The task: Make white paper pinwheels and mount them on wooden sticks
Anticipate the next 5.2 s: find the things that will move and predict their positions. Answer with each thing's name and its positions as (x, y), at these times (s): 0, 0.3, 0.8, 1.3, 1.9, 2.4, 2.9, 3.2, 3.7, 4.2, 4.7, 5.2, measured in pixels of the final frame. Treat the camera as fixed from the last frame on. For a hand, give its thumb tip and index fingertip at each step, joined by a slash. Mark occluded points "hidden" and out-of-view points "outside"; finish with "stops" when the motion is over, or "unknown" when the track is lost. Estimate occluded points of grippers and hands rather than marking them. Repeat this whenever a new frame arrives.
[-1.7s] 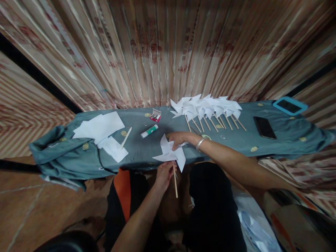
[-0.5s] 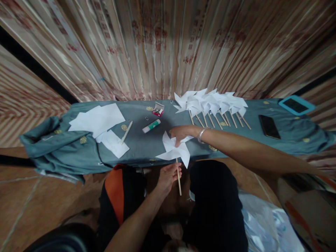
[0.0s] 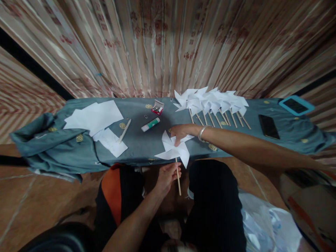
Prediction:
left hand: (181, 162)/(181, 164) (180, 163)/(181, 165) (180, 162)/(181, 164) (181, 162)/(181, 164) (179, 163)/(179, 164) (173, 162)/(174, 164) (177, 165)/(176, 164) (179, 165)/(178, 163) stops

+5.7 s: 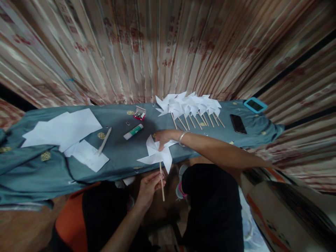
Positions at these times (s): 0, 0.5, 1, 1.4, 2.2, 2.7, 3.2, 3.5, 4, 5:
white paper pinwheel on wooden stick: (159, 153) (158, 154) (159, 153) (159, 154) (159, 154) (158, 154) (157, 152) (157, 149) (155, 139) (160, 117)
left hand: (164, 175)/(163, 172) (161, 173)/(161, 173) (162, 173)/(163, 172) (163, 172)/(163, 172) (163, 173)/(164, 172) (164, 173)/(164, 172) (161, 172)/(161, 172) (160, 171)/(160, 170) (160, 162)/(159, 161) (165, 138)/(161, 137)
right hand: (161, 153)/(159, 148) (160, 152)/(161, 149) (161, 152)/(160, 150) (161, 152)/(161, 150) (160, 152)/(161, 150) (160, 152)/(162, 150) (156, 151)/(164, 146) (155, 139)/(161, 141) (180, 120)/(178, 119) (175, 119)/(170, 123)

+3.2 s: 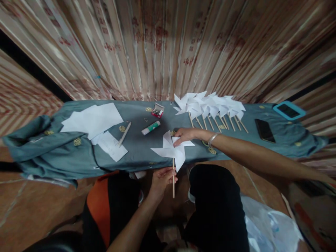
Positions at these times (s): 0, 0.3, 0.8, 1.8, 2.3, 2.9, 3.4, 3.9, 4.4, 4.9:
white paper pinwheel on wooden stick: (173, 149) (174, 146) (174, 136) (180, 114) (180, 116) (179, 117) (178, 116) (172, 111) (176, 111) (179, 110)
left hand: (177, 170)/(176, 169) (177, 168)/(176, 168) (178, 160)/(176, 158) (184, 136)/(179, 135) (182, 135)/(179, 135) (182, 138)/(178, 135) (182, 137)/(179, 135) (180, 132)/(176, 131) (180, 133)/(177, 131) (182, 135)/(177, 133)
right hand: (173, 148)/(181, 144) (173, 136)/(178, 138) (202, 119)/(198, 118) (196, 118)/(189, 121) (190, 121)/(186, 123) (190, 122)/(186, 125) (186, 124)/(182, 129) (179, 141)/(179, 145) (174, 144)/(175, 148) (181, 137)/(182, 143)

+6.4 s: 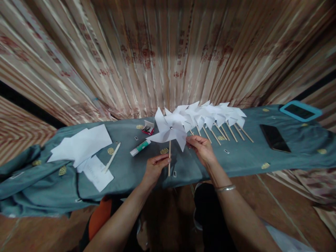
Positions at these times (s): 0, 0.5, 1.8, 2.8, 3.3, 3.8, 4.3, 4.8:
right hand: (186, 139)/(188, 142) (180, 143)/(181, 146) (187, 136)/(187, 134) (180, 142)/(183, 140) (180, 144)/(182, 143) (173, 149)/(175, 150) (195, 134)/(196, 133) (191, 134)/(191, 136)

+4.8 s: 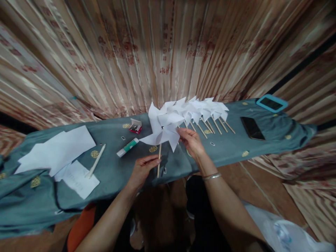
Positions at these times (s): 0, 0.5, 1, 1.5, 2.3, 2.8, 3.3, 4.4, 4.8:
white paper pinwheel on wooden stick: (162, 129) (161, 128) (161, 129) (160, 128) (160, 129) (161, 128) (156, 127) (158, 114) (157, 118)
left hand: (161, 160)/(160, 156) (162, 159)/(160, 155) (162, 159)/(161, 154) (160, 159)/(159, 155) (161, 160)/(159, 155) (161, 159)/(160, 154) (159, 157)/(158, 153) (155, 154)/(155, 151) (154, 156)/(155, 152)
right hand: (177, 130)/(177, 132) (173, 135)/(173, 137) (166, 139)/(169, 144) (180, 132)/(180, 135) (172, 137)/(173, 139) (165, 143)/(165, 146) (156, 161)/(160, 163) (163, 142)/(164, 145) (162, 142)/(164, 146)

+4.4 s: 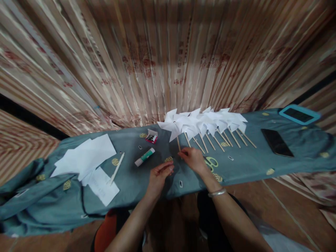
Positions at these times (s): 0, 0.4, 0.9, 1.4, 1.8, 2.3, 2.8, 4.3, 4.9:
white paper pinwheel on wooden stick: (174, 125) (173, 128) (171, 130) stops
black smartphone: (277, 142) (277, 142) (277, 142) (277, 142) (277, 142) (277, 142) (277, 142) hidden (200, 249)
left hand: (174, 167)/(173, 162) (173, 168)/(173, 163) (175, 169)/(174, 164) (178, 175)/(181, 175) (174, 178)/(175, 186) (175, 182)/(175, 171) (175, 182)/(175, 171) (174, 183)/(175, 172) outside/(183, 226)
right hand: (180, 153)/(180, 155) (178, 153)/(179, 156) (178, 153)/(180, 157) (181, 156)/(184, 159) (187, 162)/(188, 165) (203, 160)/(201, 160) (259, 151)/(264, 147) unknown

